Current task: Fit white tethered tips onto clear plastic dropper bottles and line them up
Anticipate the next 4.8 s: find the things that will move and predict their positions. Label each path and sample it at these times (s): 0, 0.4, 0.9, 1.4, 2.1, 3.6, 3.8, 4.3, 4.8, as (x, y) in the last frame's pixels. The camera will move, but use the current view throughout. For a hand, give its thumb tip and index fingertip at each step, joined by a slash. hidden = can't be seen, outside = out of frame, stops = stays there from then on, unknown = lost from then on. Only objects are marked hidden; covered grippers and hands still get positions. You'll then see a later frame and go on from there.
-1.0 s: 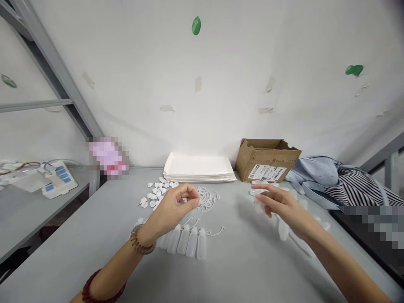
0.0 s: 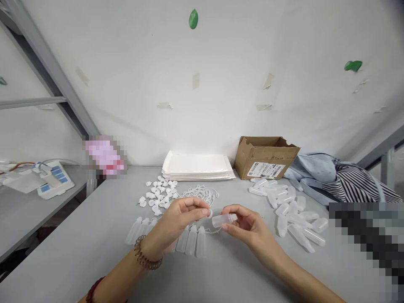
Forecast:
clear plastic dropper bottle: (223, 221) (225, 226) (222, 225) (223, 225) (227, 237) (216, 239) (213, 237) (216, 236) (210, 241)
white tethered tip: (209, 213) (218, 223) (219, 223) (217, 223) (222, 228) (216, 224) (213, 223) (215, 222) (210, 228)
left hand: (211, 211)/(210, 213) (219, 219)/(219, 221) (219, 218)/(218, 219) (219, 218)/(219, 226) (221, 227)/(228, 226) (211, 250)/(216, 232) (209, 249)/(213, 230) (215, 251)/(216, 227) (208, 255)/(211, 236)
right hand: (221, 225)/(221, 218) (219, 234)/(219, 216) (226, 228)/(218, 219) (226, 230)/(216, 218) (223, 241)/(221, 216) (223, 221)/(225, 225) (225, 225)/(226, 229) (236, 219)/(227, 227) (229, 226)/(222, 234)

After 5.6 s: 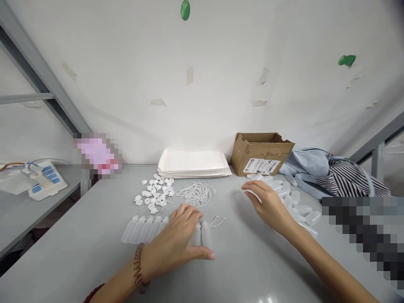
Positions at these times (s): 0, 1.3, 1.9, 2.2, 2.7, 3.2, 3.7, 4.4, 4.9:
clear plastic dropper bottle: hidden (246, 188) (227, 211) (235, 203) (226, 215) (232, 223) (230, 222) (229, 227) (222, 224)
white tethered tip: hidden (209, 183) (216, 207) (219, 211) (221, 215) (224, 212) stops
left hand: (215, 257)/(207, 225) (211, 182)/(211, 188) (222, 211)/(219, 206) (222, 216)/(223, 211) (227, 218)/(227, 217) (223, 215)/(230, 218) (221, 206)/(232, 223) (224, 230)/(228, 216) (221, 229)/(225, 213)
right hand: (248, 191)/(240, 191) (247, 190)/(240, 186) (227, 218)/(223, 206) (237, 200)/(231, 197) (229, 208)/(223, 214) (231, 213)/(221, 221) (230, 213)/(215, 203) (232, 212)/(222, 225) (223, 220)/(214, 213)

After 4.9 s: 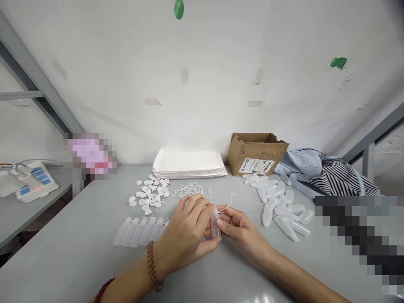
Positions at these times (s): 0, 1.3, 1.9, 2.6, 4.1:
clear plastic dropper bottle: (215, 225) (211, 235) stops
white tethered tip: (216, 210) (212, 222) hidden hidden (208, 224)
left hand: (215, 230)/(219, 213) (215, 252)/(207, 231) (216, 255)/(205, 229) (211, 250)/(205, 233) (212, 194)/(208, 195)
right hand: (216, 220)/(208, 214) (223, 221)/(217, 226) (211, 238)/(207, 227) (211, 240)/(207, 229) (249, 184)/(241, 179)

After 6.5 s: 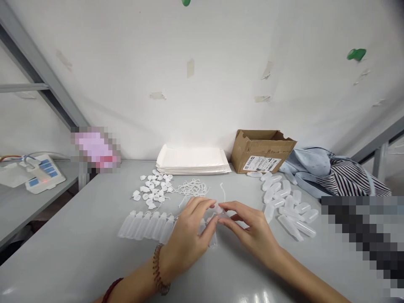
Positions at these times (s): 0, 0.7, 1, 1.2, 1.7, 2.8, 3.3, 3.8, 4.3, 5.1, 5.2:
clear plastic dropper bottle: (222, 214) (221, 225) (222, 223) (223, 225) (219, 231) stops
white tethered tip: (216, 206) (219, 209) (221, 207) (221, 210) (219, 217) stops
clear plastic dropper bottle: hidden hidden hidden hidden hidden (262, 211) (235, 205) (224, 208) (226, 215) stops
white tethered tip: hidden hidden hidden hidden hidden hidden (195, 190) (214, 201) (221, 211) (224, 207) (223, 207)
left hand: (213, 216)/(220, 204) (221, 231)/(224, 209) (226, 238)/(225, 208) (225, 239)/(225, 211) (221, 245)/(220, 223) (215, 220)/(204, 194) (195, 193)/(197, 196) (216, 202)/(216, 205) (223, 215)/(220, 215) (226, 211)/(228, 213) (226, 210)/(229, 215)
right hand: (222, 218)/(217, 206) (223, 217)/(218, 213) (231, 211)/(222, 211) (236, 210)/(224, 215) (227, 217)/(224, 224) (271, 212)/(259, 213) (237, 208)/(232, 202) (228, 214)/(224, 207) (228, 219)/(222, 212) (226, 227)/(225, 206) (226, 225)/(225, 207)

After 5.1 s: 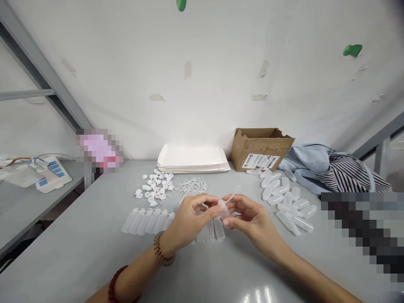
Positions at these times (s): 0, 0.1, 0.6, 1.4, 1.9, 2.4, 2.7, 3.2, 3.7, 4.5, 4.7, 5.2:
clear plastic dropper bottle: (224, 211) (224, 213) (230, 209) (228, 222) (228, 226) stops
white tethered tip: (222, 203) (221, 203) (226, 197) (226, 208) (227, 214) (226, 215) (226, 216) (225, 215) (225, 215) (225, 215) (225, 215) hidden
clear plastic dropper bottle: hidden hidden hidden hidden hidden hidden hidden (276, 200) (281, 205) (231, 199) (228, 198) (223, 203)
white tethered tip: hidden hidden hidden hidden hidden hidden hidden hidden (191, 200) (220, 207) (219, 205) (215, 202)
left hand: (223, 206)/(226, 209) (223, 206)/(226, 211) (230, 227)/(227, 196) (227, 231)/(226, 215) (230, 238)/(226, 217) (229, 240)/(225, 221) (203, 196)/(203, 195) (188, 191)/(189, 197) (192, 189)/(194, 195) (218, 204)/(224, 209) (219, 205)/(219, 203) (219, 207)/(219, 200)
right hand: (222, 221)/(222, 202) (223, 219)/(222, 203) (229, 204)/(226, 201) (234, 206)/(238, 206) (243, 210)/(242, 216) (243, 213)/(239, 219) (244, 209)/(242, 211) (276, 190)/(276, 193) (281, 215)/(278, 210) (240, 190)/(235, 189) (237, 191)/(232, 194) (231, 199)/(226, 202)

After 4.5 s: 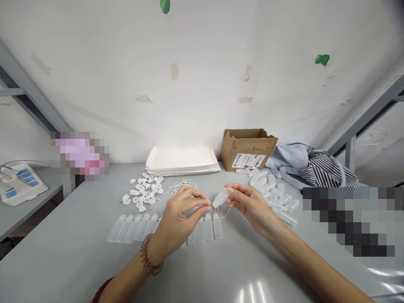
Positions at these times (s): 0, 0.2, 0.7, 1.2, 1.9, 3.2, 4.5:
clear plastic dropper bottle: (220, 199) (218, 198) (213, 203) (211, 208) (217, 200) (219, 220) (217, 219)
white tethered tip: (210, 207) (209, 205) (205, 202) (204, 203) (195, 191) (217, 215) (225, 205)
left hand: (208, 204)/(213, 209) (209, 205)/(209, 203) (209, 207)/(209, 200) (209, 209)/(209, 203) (190, 186)/(195, 185) (220, 218)/(230, 223) (223, 239)/(226, 199)
right hand: (228, 189)/(225, 189) (226, 191)/(221, 194) (221, 198)/(216, 202) (216, 208)/(210, 208) (220, 200)/(216, 209) (220, 213)/(214, 213) (225, 207)/(224, 211)

